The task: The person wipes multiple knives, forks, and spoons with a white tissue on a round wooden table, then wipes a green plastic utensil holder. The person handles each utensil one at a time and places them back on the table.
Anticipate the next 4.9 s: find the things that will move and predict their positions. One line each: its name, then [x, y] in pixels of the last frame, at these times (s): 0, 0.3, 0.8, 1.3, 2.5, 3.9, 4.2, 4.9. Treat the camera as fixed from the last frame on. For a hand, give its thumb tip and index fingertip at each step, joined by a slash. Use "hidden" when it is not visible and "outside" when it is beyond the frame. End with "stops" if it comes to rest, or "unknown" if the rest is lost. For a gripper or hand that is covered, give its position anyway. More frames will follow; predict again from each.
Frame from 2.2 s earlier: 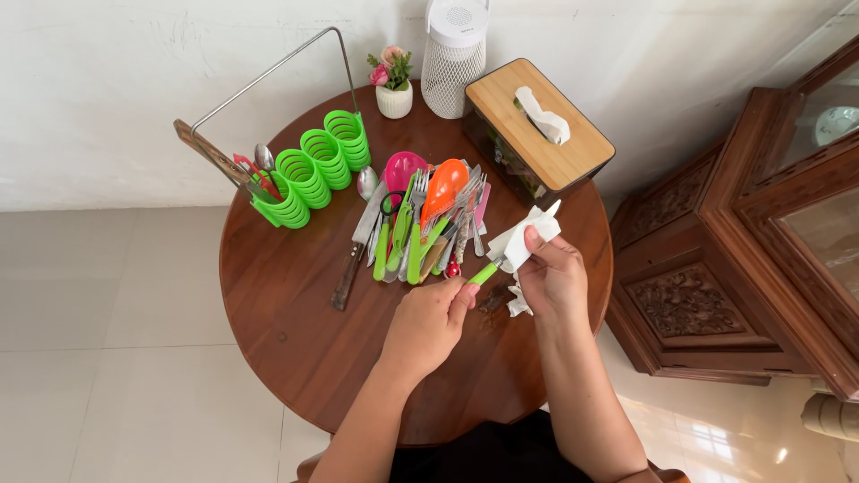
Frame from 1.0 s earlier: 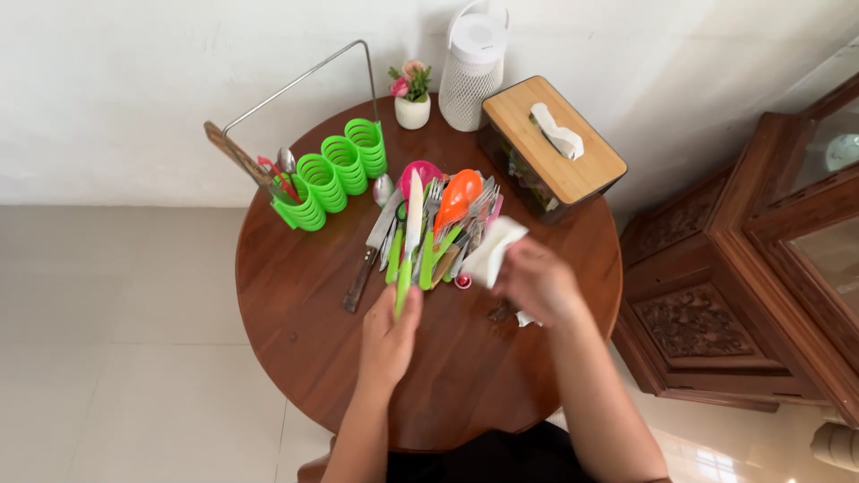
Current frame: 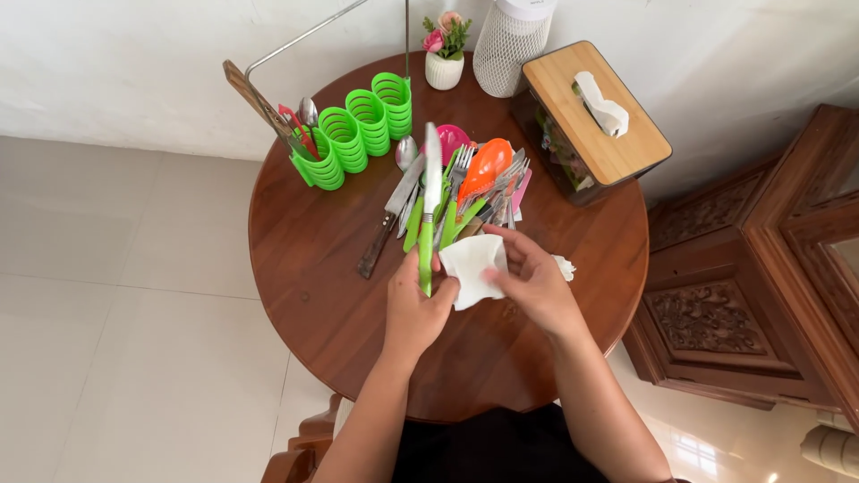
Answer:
green-handled table knife: [428, 215] [438, 221] [491, 225] [535, 227] [473, 223] [435, 233] [422, 234] [426, 234]
folded white tissue: [474, 268] [492, 277] [494, 258] [523, 246] [498, 268] [476, 268] [467, 271] [455, 289]
left hand: [461, 278]/[439, 280] [461, 282]/[440, 286] [475, 271]/[487, 275] [497, 284]/[497, 304] [493, 246]/[501, 240] [457, 245]/[452, 243] [437, 236]/[434, 235] [437, 233]/[436, 230]
right hand: [497, 260]/[500, 250] [516, 252]/[527, 247] [524, 234]/[500, 255] [529, 229]/[511, 232] [510, 248]/[493, 264] [480, 267]/[478, 280] [472, 269]/[473, 282] [454, 296]/[470, 306]

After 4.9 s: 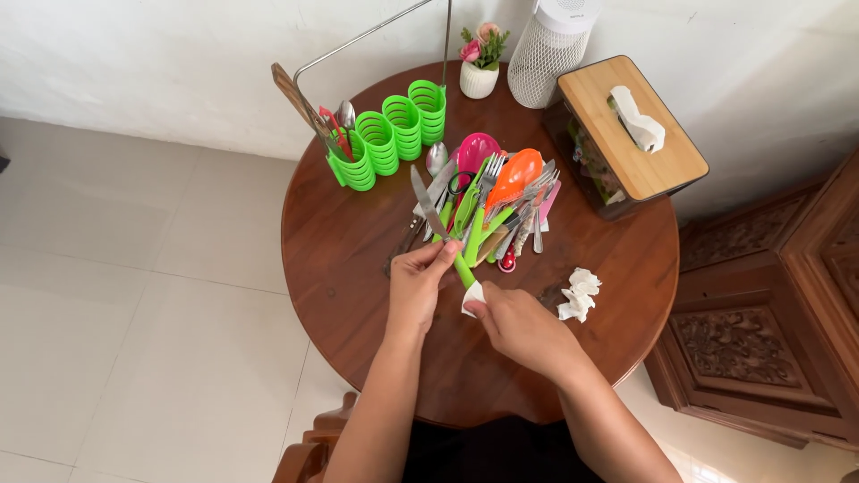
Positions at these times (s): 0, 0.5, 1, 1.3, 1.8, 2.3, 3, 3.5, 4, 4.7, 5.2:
green-handled table knife: [447, 241] [391, 228] [385, 230] [389, 233] stops
folded white tissue: [472, 298] [514, 266] [521, 266] [517, 264] [518, 269] [509, 272] [489, 276] [550, 261] [555, 254] [579, 243] [528, 261]
wooden-handled kitchen knife: [311, 115] [311, 115] [311, 115] [311, 115] [311, 115] [267, 110] [456, 242] [525, 240] [544, 240] [551, 270] [528, 221]
left hand: [458, 242]/[457, 238] [395, 234]/[388, 227] [387, 239]/[379, 230] [395, 239]/[388, 230] [297, 129]/[282, 120] [256, 104]/[237, 79] [438, 240]/[362, 238] [494, 292]/[490, 280] [502, 289]/[503, 278] [502, 307]/[503, 292] [497, 280]/[498, 263]
right hand: [471, 304]/[487, 316] [530, 252]/[493, 259] [539, 252]/[504, 263] [509, 268]/[502, 266] [508, 258]/[510, 251] [507, 264]/[501, 262] [490, 288]/[481, 256] [553, 246]/[543, 236] [608, 233]/[547, 230] [594, 236]/[583, 234] [541, 259]/[526, 258]

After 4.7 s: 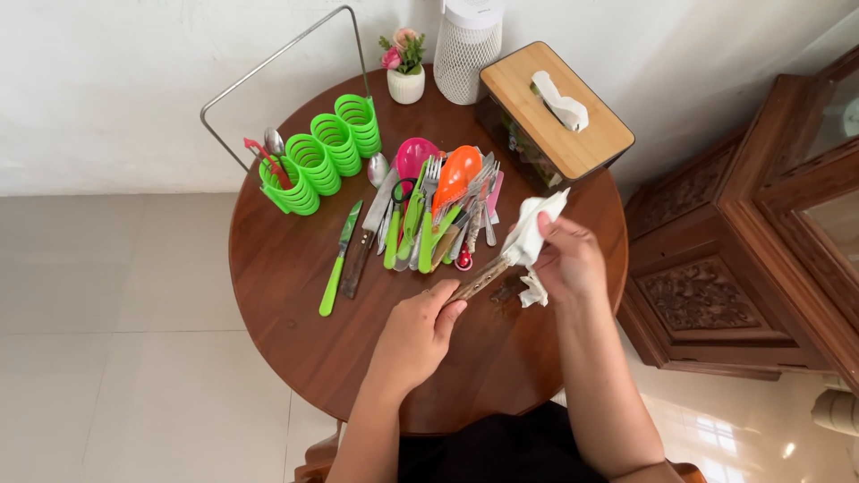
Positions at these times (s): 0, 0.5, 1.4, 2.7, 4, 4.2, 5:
folded white tissue: [532, 228] [484, 253] [459, 241] [302, 141] [459, 225] [453, 237] [478, 234]
wooden-handled kitchen knife: [505, 260] [474, 216] [343, 237] [346, 232] [340, 235] stops
red vegetable peeler: [272, 165] [272, 165] [272, 165] [284, 163] [400, 243] [409, 243] [446, 240]
small metal spoon: [275, 146] [275, 146] [275, 146] hidden [417, 236] [427, 229] [453, 236]
left hand: [461, 304]/[462, 289] [452, 279]/[453, 261] [318, 288]/[318, 269] [322, 267]/[317, 254] [414, 259]/[421, 264] [423, 254]/[426, 261] [449, 257]/[443, 277]
right hand: [545, 219]/[534, 219] [496, 250]/[483, 251] [464, 234]/[465, 236] [294, 149]/[281, 144] [462, 201]/[464, 199] [476, 220]/[469, 227] [477, 229]/[478, 234]

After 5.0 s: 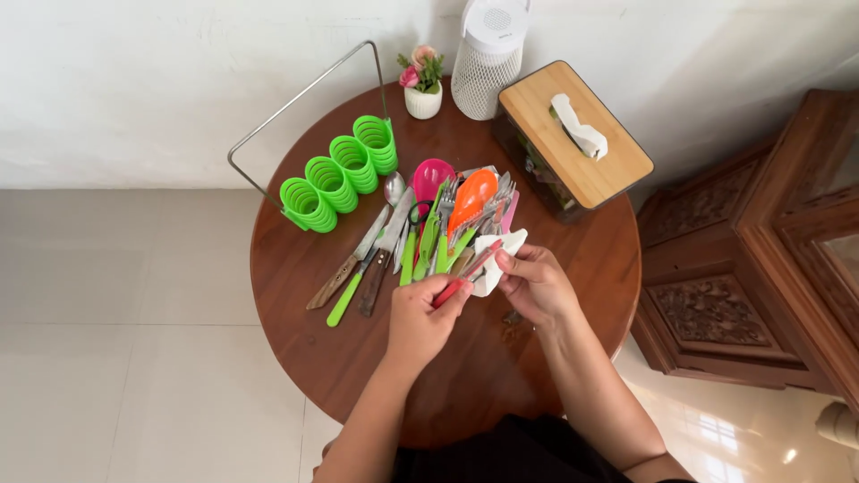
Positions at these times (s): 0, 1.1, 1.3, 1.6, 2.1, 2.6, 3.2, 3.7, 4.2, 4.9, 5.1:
folded white tissue: [495, 259] [518, 240] [508, 242] [511, 256] [500, 262] [494, 254] [481, 260] [483, 245] [477, 255] [491, 225] [541, 206]
red vegetable peeler: [466, 274] [432, 256] [427, 258] [423, 259] [440, 265] [460, 276] [453, 275] [444, 268] [451, 268] [448, 269] [424, 265]
small metal spoon: [474, 275] [470, 267] [462, 266] [461, 258] [469, 260] hidden hidden hidden hidden [472, 255] [451, 246]
left hand: [468, 287]/[462, 308] [451, 272]/[460, 281] [446, 273]/[450, 280] [451, 275]/[451, 285] [458, 280]/[453, 292] [472, 286]/[463, 303] [456, 291]/[446, 306] [453, 286]/[448, 299] [457, 285]/[449, 297] [469, 283]/[471, 299] [444, 274]/[450, 287]
right hand: [495, 255]/[496, 258] [540, 253]/[519, 241] [549, 256]/[500, 234] [514, 244]/[495, 244] [505, 258]/[491, 251] [479, 271]/[479, 265] [466, 267]/[475, 262] [475, 249]/[477, 259] [469, 261]/[475, 257] [494, 230]/[495, 247] [549, 205]/[539, 226]

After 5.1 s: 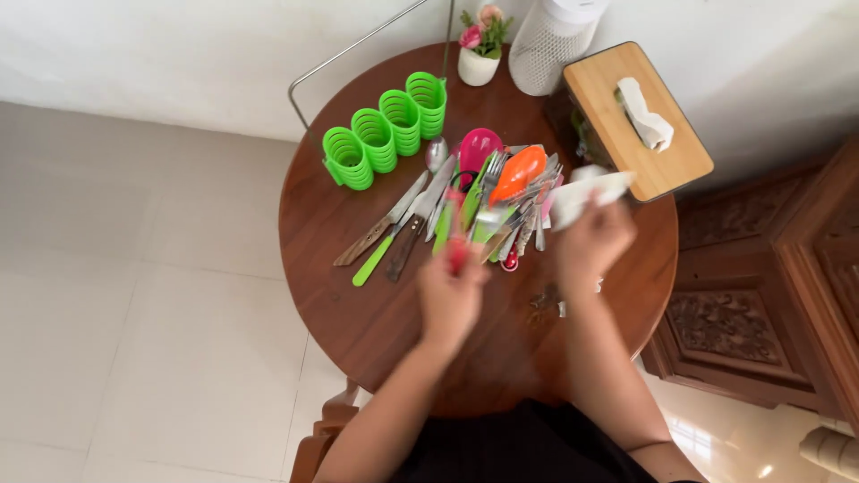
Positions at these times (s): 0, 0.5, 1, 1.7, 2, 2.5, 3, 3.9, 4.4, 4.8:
folded white tissue: [585, 195] [630, 198] [593, 220] [554, 241] [565, 258] [553, 253] [547, 259] [571, 256] [599, 269] [576, 264]
red vegetable peeler: [456, 239] [400, 212] [407, 209] [495, 252] [513, 257] [518, 269] [525, 265] [537, 285] [558, 297] [543, 293]
small metal spoon: [490, 223] [421, 213] [418, 211] [424, 215] stops
left hand: [477, 251]/[480, 264] [410, 231]/[415, 242] [406, 231]/[402, 232] [488, 272]/[493, 227] [503, 274]/[517, 239] [516, 279]/[513, 272] [517, 277]/[518, 271] [531, 291]/[529, 288] [546, 308]/[543, 305] [537, 293]/[536, 294]
right hand: [594, 194]/[580, 214] [638, 202]/[621, 213] [599, 224]/[590, 236] [563, 226]/[568, 215] [582, 243]/[591, 237] [560, 231]/[546, 234] [556, 256]/[538, 259] [579, 252]/[592, 234] [613, 248]/[610, 241] [546, 272]/[571, 236]

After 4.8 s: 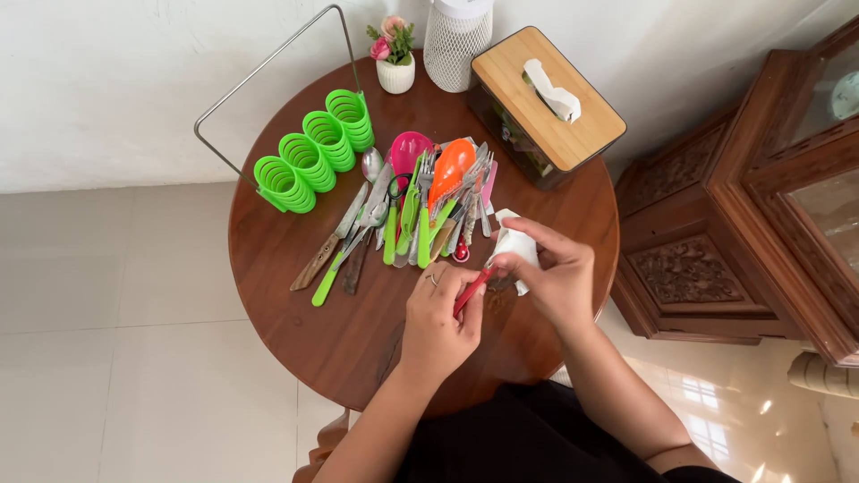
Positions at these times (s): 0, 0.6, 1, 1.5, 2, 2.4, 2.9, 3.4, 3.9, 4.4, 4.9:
folded white tissue: [513, 244] [507, 253] [497, 267] [504, 263] [514, 255] [550, 252] [560, 245] [547, 257] [572, 252] [534, 257] [510, 274]
red vegetable peeler: [483, 278] [486, 279] [479, 283] [485, 284] [494, 274] [505, 273] [498, 267] [505, 271] [532, 272] [507, 250] [509, 246]
left hand: [478, 279]/[477, 280] [482, 286]/[481, 286] [477, 282]/[476, 283] [483, 286]/[482, 286] [486, 284]/[485, 284] [489, 287]/[491, 284] [493, 280]/[488, 283] [491, 281]/[492, 278] [500, 294]/[498, 293] [485, 281]/[489, 300] [489, 281]/[486, 294]
right hand: [487, 257]/[503, 220] [511, 247]/[507, 246] [505, 261]/[495, 268] [527, 267]/[506, 268] [529, 243]/[517, 250] [549, 240]/[543, 239] [555, 229]/[534, 229] [549, 244]/[530, 235] [579, 228]/[573, 230] [538, 243]/[535, 235] [500, 262]/[500, 245]

